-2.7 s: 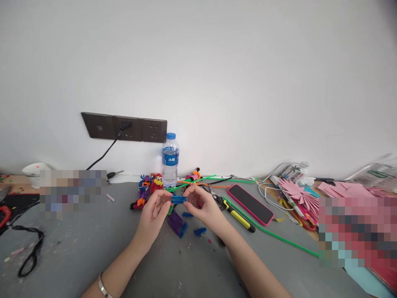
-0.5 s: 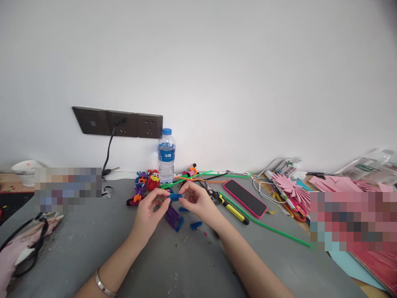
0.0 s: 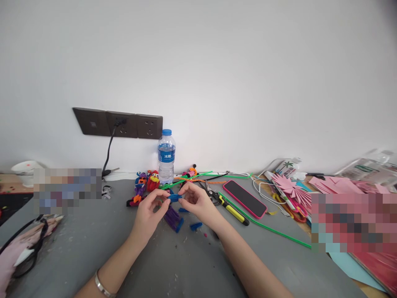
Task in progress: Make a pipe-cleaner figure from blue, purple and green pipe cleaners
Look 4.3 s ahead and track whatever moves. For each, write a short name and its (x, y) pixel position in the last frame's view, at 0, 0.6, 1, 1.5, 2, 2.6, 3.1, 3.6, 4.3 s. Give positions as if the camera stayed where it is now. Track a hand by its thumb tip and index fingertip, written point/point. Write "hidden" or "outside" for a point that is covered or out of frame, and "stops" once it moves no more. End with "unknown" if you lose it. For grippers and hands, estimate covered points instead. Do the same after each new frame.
blue pipe-cleaner bundle: (175, 198) (175, 198) (175, 198) (174, 199) (174, 198) (175, 203) (173, 201) (175, 207) (174, 206)
left hand: (168, 199)/(170, 198) (169, 200)/(169, 199) (169, 199)/(169, 199) (169, 199)/(169, 199) (169, 198)/(170, 198) (175, 206)/(176, 202) (173, 204)/(175, 199) (174, 207)/(178, 204) (174, 208)/(176, 205)
right hand: (179, 201)/(181, 197) (179, 200)/(181, 197) (178, 200)/(181, 198) (179, 200)/(181, 198) (178, 200)/(181, 197) (180, 201)/(182, 201) (178, 199)/(176, 198) (176, 205)/(173, 206) (178, 202)/(176, 203)

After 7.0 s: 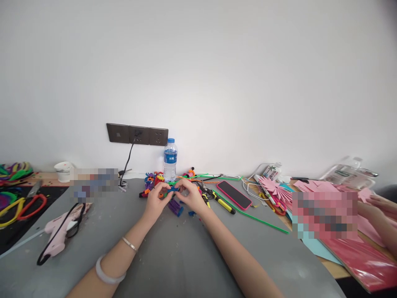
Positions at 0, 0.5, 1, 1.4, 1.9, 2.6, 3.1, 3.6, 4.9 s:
right hand: (177, 192)/(176, 189) (178, 193)/(177, 192) (180, 192)/(180, 183) (179, 192)/(177, 187) (180, 191)/(180, 181) (183, 187)/(182, 183) (180, 190)/(178, 188) (181, 188)/(178, 186) unknown

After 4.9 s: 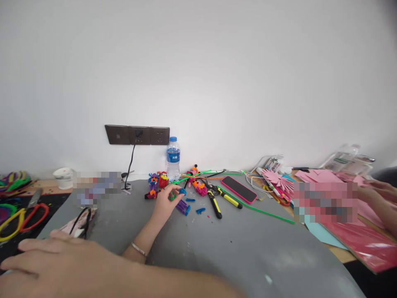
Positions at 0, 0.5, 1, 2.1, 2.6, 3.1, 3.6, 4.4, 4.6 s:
blue pipe-cleaner bundle: (182, 191) (181, 190) (182, 191) (171, 181) (169, 180) stops
pink hot glue gun: (76, 226) (68, 232) (75, 229) (187, 175) (194, 189) stops
left hand: (181, 194)/(181, 190) (181, 192)/(180, 189) (182, 194)/(181, 190) (172, 182)/(168, 180) (170, 182)/(165, 181) (172, 184)/(168, 183) (171, 184)/(167, 183) stops

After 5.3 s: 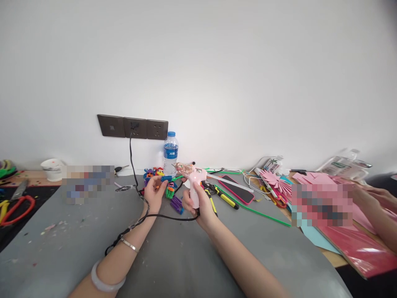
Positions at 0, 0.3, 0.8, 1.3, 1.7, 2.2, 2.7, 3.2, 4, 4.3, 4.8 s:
blue pipe-cleaner bundle: (166, 178) (167, 181) (170, 186) (171, 185) (174, 180) (179, 179) (182, 179) (184, 180) (186, 183) stops
pink hot glue gun: (195, 180) (148, 176) (75, 215) (82, 222) (82, 222) (82, 222) (82, 222) (82, 222) hidden hidden hidden
short blue pipe-cleaner piece: (182, 210) (182, 210) (182, 210) (182, 210) (182, 210) (183, 209) (195, 196) (195, 190) (194, 180) (192, 180) (185, 186)
right hand: (193, 182)/(182, 184) (146, 189)/(140, 189) (69, 242)/(84, 197) (139, 204)/(131, 192) (192, 199)/(191, 199) (188, 206)/(185, 206) (196, 200)/(196, 199) (198, 191)/(197, 192) (193, 177)/(194, 183) (191, 178)/(191, 183) (184, 183)/(186, 187)

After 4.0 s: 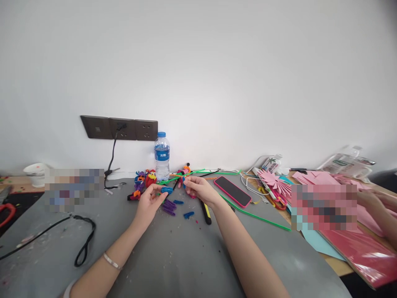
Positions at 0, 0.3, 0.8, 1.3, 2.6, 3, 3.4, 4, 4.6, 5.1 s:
blue pipe-cleaner bundle: (166, 190) (167, 191) (167, 190) (165, 191) (162, 191) (169, 224) (169, 224) (174, 229) (175, 230) (175, 208)
short blue pipe-cleaner piece: (184, 185) (181, 184) (174, 191) (171, 193) hidden hidden hidden hidden hidden hidden
right hand: (183, 181)/(186, 186) (180, 182)/(182, 187) (173, 188)/(176, 191) (171, 190)/(175, 193) (169, 191)/(172, 194) (171, 187)/(174, 189) (182, 199)/(181, 200) (179, 237)/(174, 225) (181, 239)/(177, 228) (179, 216)/(178, 205)

